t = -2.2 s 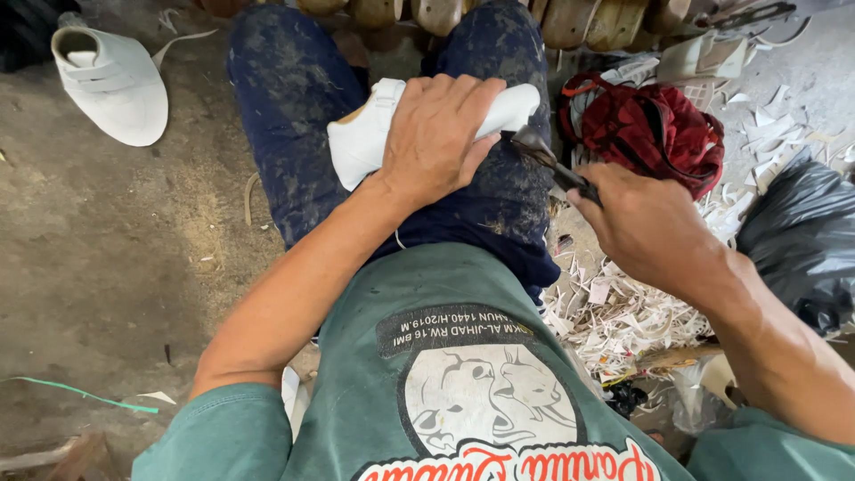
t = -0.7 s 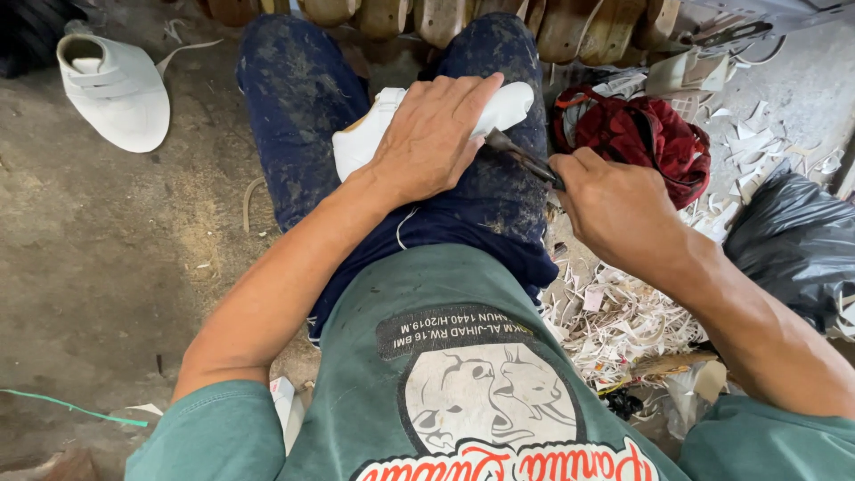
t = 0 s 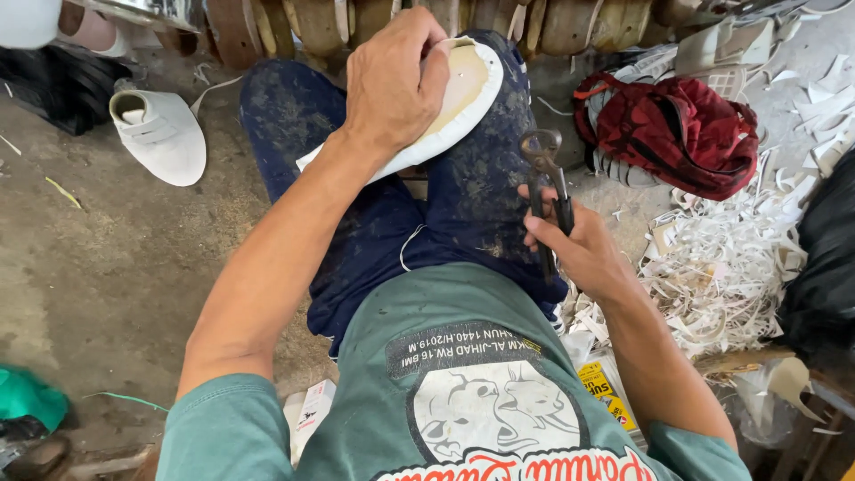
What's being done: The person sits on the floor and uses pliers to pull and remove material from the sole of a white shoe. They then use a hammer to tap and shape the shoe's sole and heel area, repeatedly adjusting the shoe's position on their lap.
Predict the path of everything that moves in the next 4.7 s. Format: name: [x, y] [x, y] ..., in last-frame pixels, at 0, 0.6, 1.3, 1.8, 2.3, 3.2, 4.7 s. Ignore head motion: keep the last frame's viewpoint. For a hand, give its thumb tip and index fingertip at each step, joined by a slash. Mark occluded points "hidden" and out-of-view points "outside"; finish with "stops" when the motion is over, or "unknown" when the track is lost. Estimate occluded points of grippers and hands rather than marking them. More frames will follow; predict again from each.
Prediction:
white shoe on a last: [425, 120] [429, 148] [423, 161] [427, 157] [426, 156] [421, 163] [413, 172]
black-handled pliers: [548, 194] [521, 243] [514, 247] stops
left hand: [440, 46]/[433, 55] [456, 125]/[428, 71] [388, 103]/[407, 95] [396, 100]/[410, 93] [397, 103]/[413, 75] [373, 116]/[411, 76] [405, 143]/[378, 88]
right hand: [527, 218]/[518, 194] [514, 264]/[512, 231] outside outside [552, 42]/[555, 13] [436, 165]/[425, 119] [509, 215]/[517, 207]

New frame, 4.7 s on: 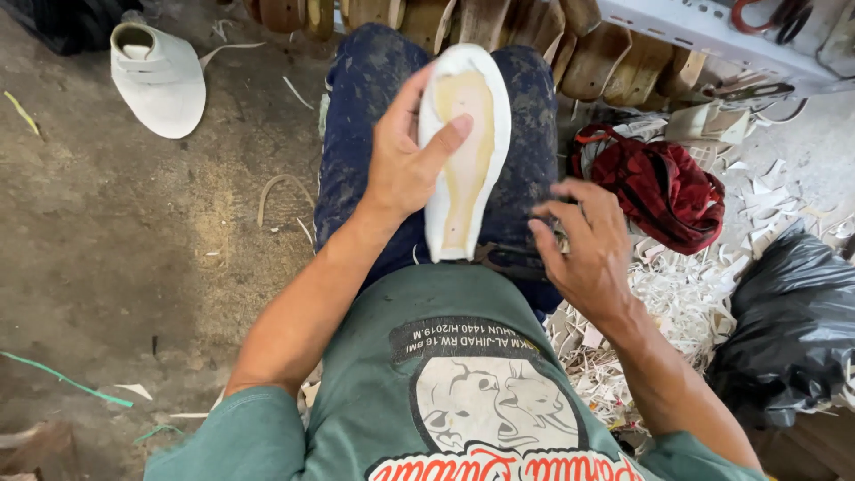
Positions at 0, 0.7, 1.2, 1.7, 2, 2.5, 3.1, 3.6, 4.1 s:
white shoe on a last: [462, 154] [479, 159] [508, 136] [474, 143] [489, 132] [503, 114] [496, 128] [490, 123] [492, 130]
black-handled pliers: [524, 257] [553, 214] [570, 165] [552, 197] [528, 159] [564, 154] [546, 177] [568, 154] [549, 184]
left hand: [466, 122]/[446, 68] [502, 152]/[502, 73] [512, 156]/[515, 99] [507, 125]/[477, 64] [489, 119]/[491, 57] [507, 125]/[502, 70] [495, 144]/[493, 90] [497, 138]/[509, 94] [502, 132]/[514, 93]
right hand: [534, 217]/[542, 210] [547, 229]/[540, 257] [607, 184]/[594, 144] [558, 216]/[562, 219] [548, 178]/[513, 179] [595, 170]/[559, 146] [603, 191]/[591, 185] [599, 170]/[588, 152] [574, 218]/[578, 191]

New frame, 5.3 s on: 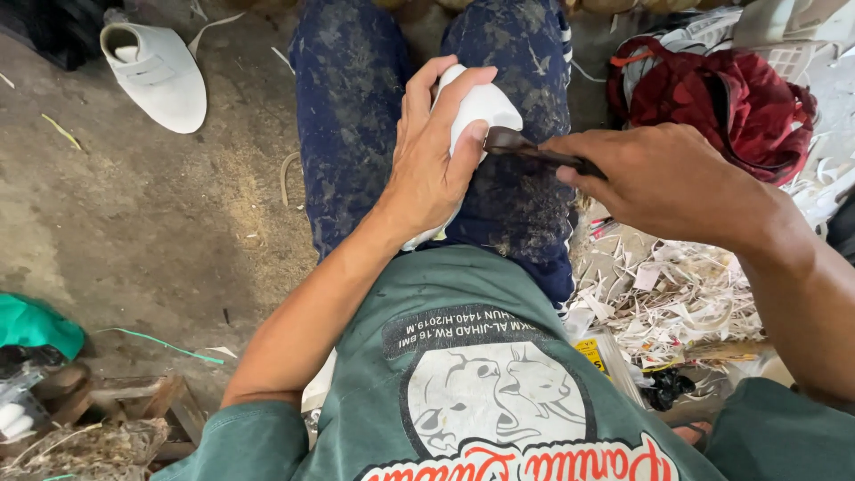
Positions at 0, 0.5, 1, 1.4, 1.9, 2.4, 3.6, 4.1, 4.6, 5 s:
white shoe on a last: [465, 140] [463, 141] [457, 144] [455, 140] [450, 138] [446, 138] [455, 153] [428, 165] [422, 153] [424, 163]
black-handled pliers: [545, 154] [525, 179] [530, 156] [520, 163] [517, 154] [521, 151] [523, 175] [484, 255] stops
left hand: [477, 125]/[492, 78] [484, 128]/[492, 80] [467, 115]/[483, 71] [462, 110]/[479, 66] [455, 106]/[475, 62] [456, 110]/[474, 61] [467, 129]/[484, 79] [460, 118]/[464, 74] [462, 114]/[397, 34] [464, 117]/[380, 31]
right hand: [563, 179]/[543, 149] [552, 215]/[556, 188] [541, 187]/[523, 151] [531, 192]/[514, 165] [541, 186]/[513, 151] [548, 182]/[542, 157] [532, 205]/[543, 201] [515, 212]/[499, 178] unknown

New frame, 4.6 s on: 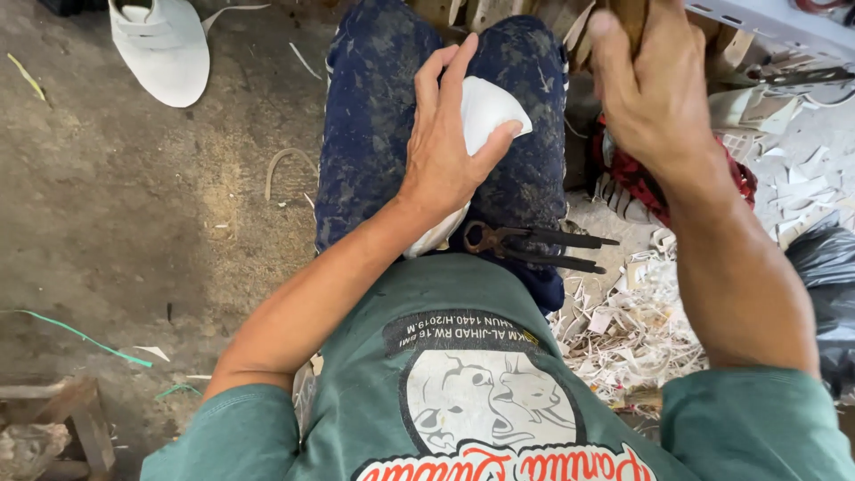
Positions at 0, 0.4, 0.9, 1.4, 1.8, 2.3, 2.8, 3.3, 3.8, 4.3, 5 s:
white shoe on a last: [468, 154] [471, 162] [465, 173] [461, 176] [459, 169] [455, 155] [448, 136] [454, 139] [449, 142] [449, 143] [454, 138]
wooden-handled hammer: hidden [601, 42] [649, 83] [549, 163] [601, 177] [628, 165] [692, 174] [801, 184] [588, 151] [584, 131] [607, 136]
left hand: [513, 124]/[470, 42] [518, 126]/[458, 35] [510, 125]/[509, 80] [503, 124]/[506, 73] [502, 120]/[500, 71] [508, 85]/[507, 27] [498, 159]/[477, 86] [504, 158]/[478, 89] stops

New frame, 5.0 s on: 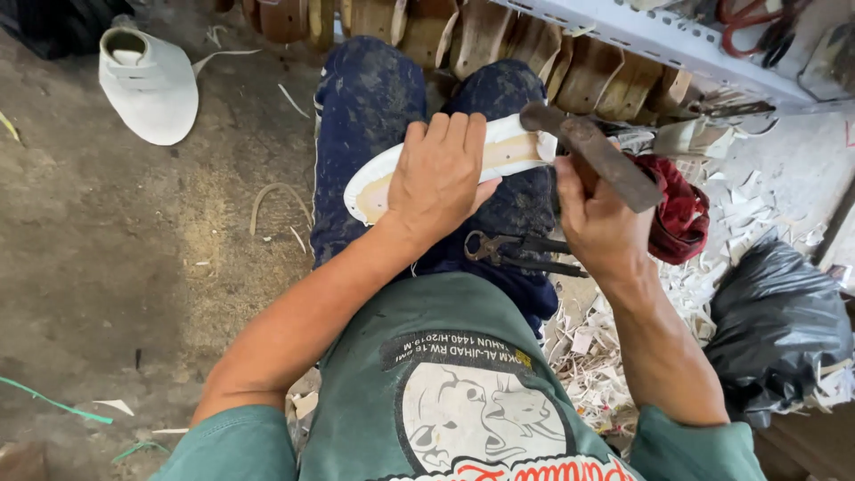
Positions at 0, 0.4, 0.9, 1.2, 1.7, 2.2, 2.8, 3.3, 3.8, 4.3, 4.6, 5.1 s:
white shoe on a last: [452, 163] [447, 162] [452, 167] [456, 160] [476, 144] [485, 151] [466, 162] [451, 162] [465, 151] [471, 160] stops
black-handled pliers: [526, 253] [526, 253] [526, 253] [526, 253] [526, 253] [526, 253] [526, 253] [526, 253] [526, 253] [526, 253] [526, 253] [539, 270]
wooden-handled hammer: [590, 155] [658, 178] [611, 163] [634, 190] [663, 192] [670, 203] [706, 155] [665, 39] [658, 21] [651, 2] stops
left hand: [497, 184]/[474, 124] [491, 181]/[474, 121] [489, 182]/[478, 122] [487, 179]/[474, 117] [551, 154]/[509, 121] [541, 160]/[521, 99] [520, 170]/[520, 98] [503, 140]/[490, 50] [457, 121]/[483, 56] [474, 124]/[484, 71] [494, 109]/[494, 76] [476, 106]/[483, 60]
right hand: [572, 165]/[579, 154] [554, 173]/[577, 183] [577, 166]/[590, 168] [574, 190]/[580, 190] [615, 201]/[615, 190] [591, 202]/[600, 198] [645, 161]/[635, 171] [608, 57]/[610, 59] unknown

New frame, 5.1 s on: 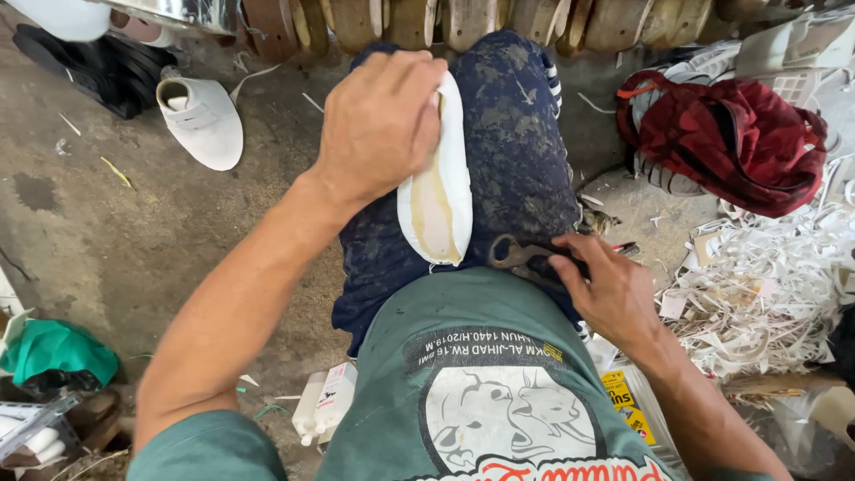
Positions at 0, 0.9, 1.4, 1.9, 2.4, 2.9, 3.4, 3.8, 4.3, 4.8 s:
white shoe on a last: [434, 171] [432, 258] [326, 197] [328, 191] [348, 188] [362, 186] [370, 189] [354, 171] stops
black-handled pliers: [550, 262] [568, 219] [604, 238] [389, 254] [395, 296] [429, 241] [457, 230] [416, 206] [411, 270] [403, 228]
left hand: [431, 107]/[425, 55] [467, 282]/[347, 262] [372, 220]/[276, 170] [280, 212]/[293, 150] [294, 167]/[289, 95] [302, 137]/[313, 76] [318, 131]/[339, 71] [296, 99]/[316, 59] [300, 122]/[324, 70] [290, 120]/[311, 75]
right hand: [557, 260]/[559, 247] [571, 212]/[547, 215] [623, 228]/[575, 220] [405, 270]/[391, 248] [410, 299]/[375, 292] [449, 272]/[445, 235] [494, 268]/[483, 216] [446, 216]/[437, 197] [416, 282]/[392, 301] [421, 253]/[416, 220]

